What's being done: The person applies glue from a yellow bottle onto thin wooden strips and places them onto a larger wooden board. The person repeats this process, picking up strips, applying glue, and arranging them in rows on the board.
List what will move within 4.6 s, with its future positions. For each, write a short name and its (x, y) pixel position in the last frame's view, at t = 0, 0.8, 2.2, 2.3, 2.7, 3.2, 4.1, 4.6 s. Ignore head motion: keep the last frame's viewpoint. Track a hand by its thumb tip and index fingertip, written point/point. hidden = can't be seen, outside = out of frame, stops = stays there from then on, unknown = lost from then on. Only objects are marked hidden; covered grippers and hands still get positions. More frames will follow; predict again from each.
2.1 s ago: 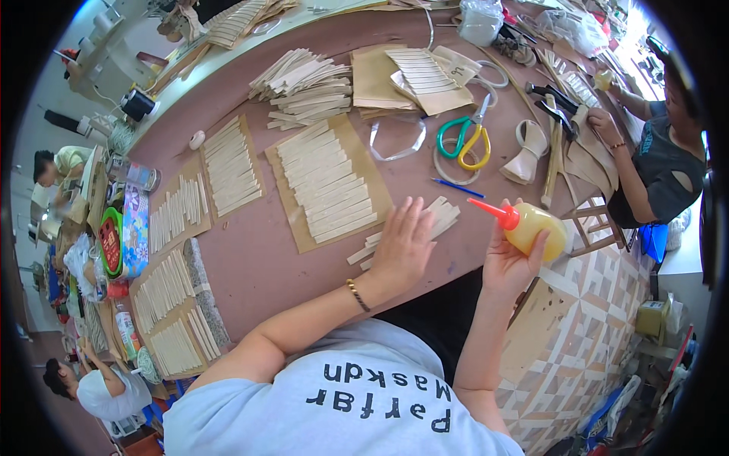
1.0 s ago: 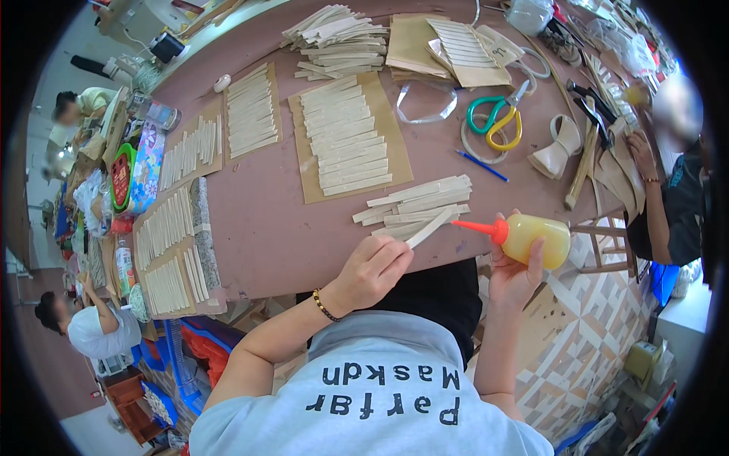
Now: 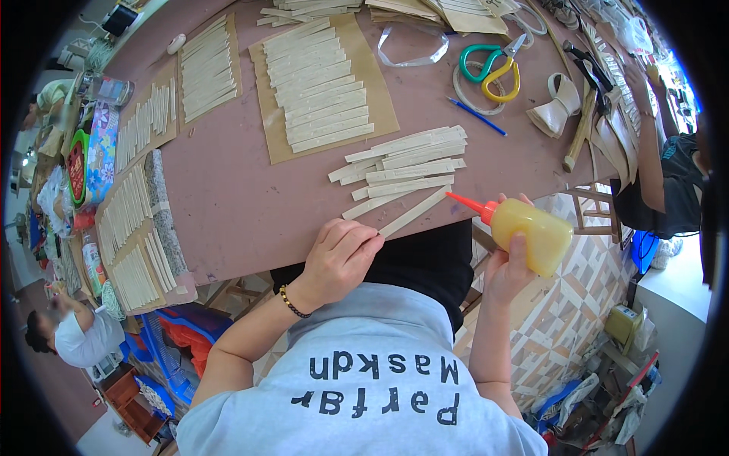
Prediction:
yellow glue bottle with red nozzle: (527, 234) (520, 241) (480, 266) (477, 267) (493, 256) (548, 221) (525, 158) (534, 176)
thin pale wooden strip: (415, 212) (414, 214) (410, 216) (411, 215) (412, 215) (408, 219) (169, 194) (154, 183)
left hand: (375, 249)/(379, 241) (377, 249)/(380, 241) (378, 255)/(383, 251) (378, 255)/(383, 250) (380, 252)/(381, 251) (379, 252)/(379, 254) (196, 217)/(193, 218) (194, 205)/(187, 200)
right hand: (520, 233)/(536, 205) (508, 244)/(534, 212) (459, 279)/(498, 229) (457, 279)/(497, 229) (478, 266)/(514, 223) (558, 227)/(550, 197) (538, 161)/(513, 138) (549, 181)/(525, 157)

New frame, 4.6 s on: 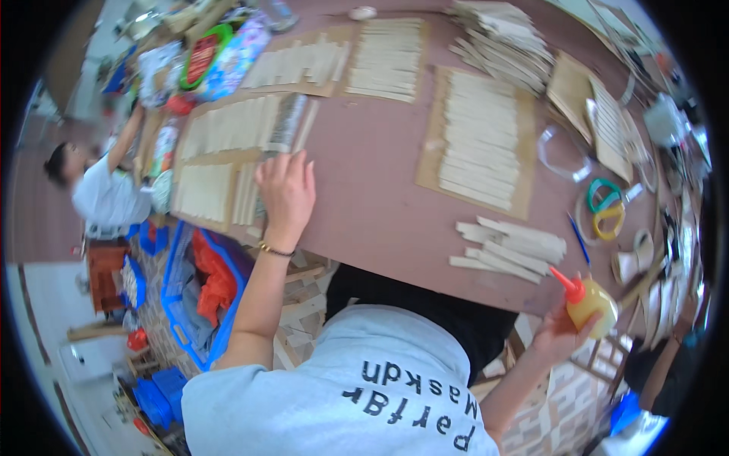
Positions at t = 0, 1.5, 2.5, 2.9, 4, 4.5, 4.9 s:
yellow glue bottle with red nozzle: (590, 306) (574, 348) (575, 347) (569, 344) (539, 346) (526, 349) (550, 349)
thin pale wooden strip: (478, 264) (496, 304) (510, 288) stops
left hand: (315, 167)/(312, 158) (470, 300)/(490, 290) (464, 312)/(479, 301) (451, 305)/(464, 299) (451, 301)/(456, 300) (452, 301)/(455, 300) (457, 302)/(461, 302)
right hand: (599, 316)/(591, 287) (582, 351)/(583, 326) (575, 347)/(587, 326) (565, 338)/(587, 326) (529, 348)/(560, 326) (511, 353)/(547, 325) (538, 348)/(571, 330)

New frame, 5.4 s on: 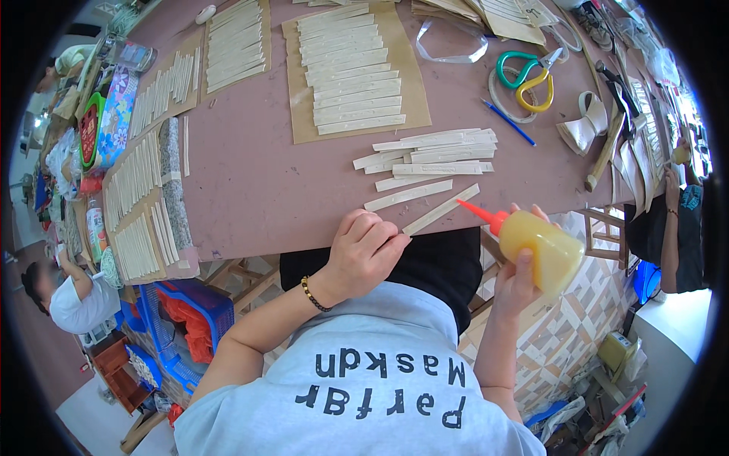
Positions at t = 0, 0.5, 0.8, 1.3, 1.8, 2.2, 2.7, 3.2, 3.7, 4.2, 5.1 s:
yellow glue bottle with red nozzle: (538, 247) (569, 213) (556, 192) (556, 194) (557, 200) (557, 204) (555, 212) (550, 236) (540, 240) (516, 247) (483, 264)
thin pale wooden strip: (442, 210) (367, 230) (195, 137) (197, 140) (190, 141) stops
thin pale wooden strip: (409, 195) (409, 195) (409, 195) (409, 195) (409, 195) (409, 195) (408, 195) (427, 209) stops
left hand: (402, 243)/(404, 240) (340, 234)/(335, 234) (211, 178)/(205, 177) (205, 173)/(201, 174) (199, 173)/(196, 175) (197, 176)/(194, 177) (362, 214)/(357, 209) (387, 235)/(385, 232) (386, 237)/(384, 231) stops
right hand: (524, 251)/(553, 220) (579, 222)/(564, 190) (571, 204)/(551, 170) (570, 202)/(551, 172) unknown

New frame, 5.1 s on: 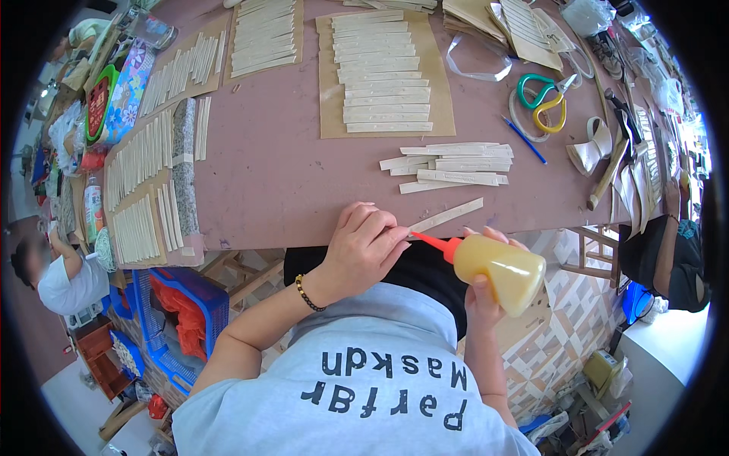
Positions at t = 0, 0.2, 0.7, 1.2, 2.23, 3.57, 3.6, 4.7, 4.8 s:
yellow glue bottle with red nozzle: (496, 270) (512, 266) (529, 257) (540, 248) (569, 208) (559, 204) (560, 204) (557, 214) (554, 220)
thin pale wooden strip: (445, 215) (445, 213) (443, 214) (443, 214) (449, 215) (220, 127) (216, 129) (213, 124) (213, 124)
thin pale wooden strip: hidden hidden hidden hidden hidden hidden hidden (441, 185) (461, 179)
left hand: (403, 244)/(404, 234) (402, 244)/(404, 235) (403, 245)/(404, 239) (402, 245)/(403, 242) (406, 248)/(411, 245) (221, 165)/(220, 164) (222, 166)/(220, 165) (384, 189)/(382, 180) (406, 189)/(405, 180)
right hand: (478, 279)/(516, 237) (493, 272)/(530, 237) (511, 260)/(547, 232) (526, 250)/(556, 225) (585, 220)/(570, 187) (571, 212)/(555, 180) (572, 211)/(555, 180) (571, 225)/(553, 191) (570, 227)/(551, 194)

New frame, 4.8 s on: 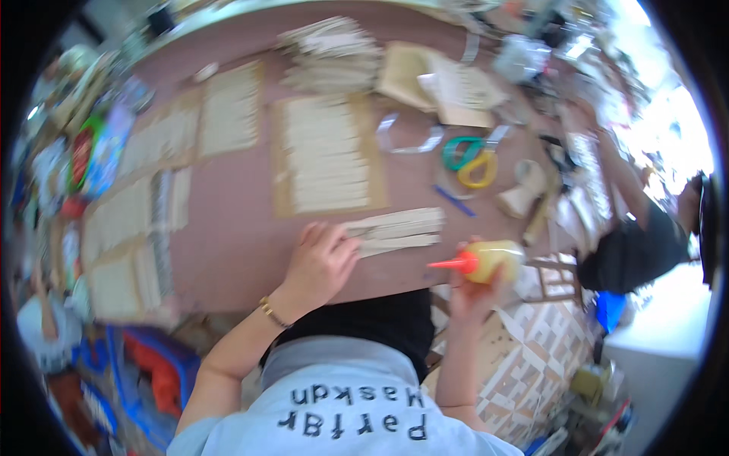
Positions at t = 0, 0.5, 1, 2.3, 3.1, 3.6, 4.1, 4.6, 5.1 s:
yellow glue bottle with red nozzle: (490, 262) (487, 264) (496, 282) (455, 311) (474, 298) (489, 284) (499, 254) stops
thin pale wooden strip: (393, 244) (401, 263) (397, 276) (396, 278) (395, 275) (395, 275) (257, 233) (190, 197) (188, 199)
left hand: (348, 257)/(347, 250) (359, 278)/(364, 275) (362, 308)/(368, 298) (359, 309)/(363, 306) (359, 309)/(363, 305) (362, 309)/(365, 305) (236, 258)/(230, 259) (192, 229)/(190, 228) (188, 234)/(187, 230)
right hand: (505, 265)/(485, 240) (501, 269)/(483, 247) (497, 282)/(499, 260) (442, 319)/(465, 282) (462, 303)/(485, 273) (485, 286)/(498, 259) (513, 261)/(496, 235) (509, 254)/(492, 229) (510, 258)/(491, 231)

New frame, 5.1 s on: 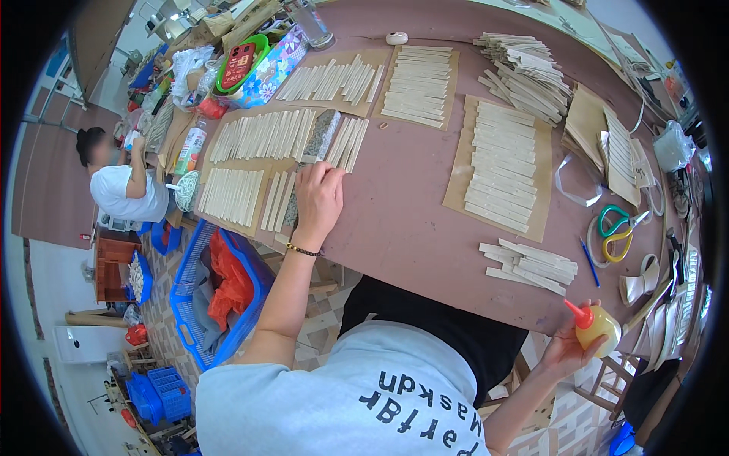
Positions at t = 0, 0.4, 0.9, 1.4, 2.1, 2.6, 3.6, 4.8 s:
yellow glue bottle with red nozzle: (596, 328) (594, 331) (591, 344) (588, 350) (580, 354) (567, 357) (550, 364) (559, 362)
thin pale wooden strip: (513, 278) (513, 278) (523, 288) (524, 305) (520, 306) stops
left hand: (343, 178)/(344, 174) (466, 269)/(470, 262) (484, 292)/(484, 288) (483, 316)/(491, 306) (473, 319)/(483, 313) stops
right hand: (604, 341)/(601, 308) (604, 343)/(600, 311) (601, 354)/(598, 325) (596, 357)/(596, 333) (577, 352)/(597, 337) (561, 356)/(585, 339) (536, 364)/(570, 344) (549, 362)/(577, 343)

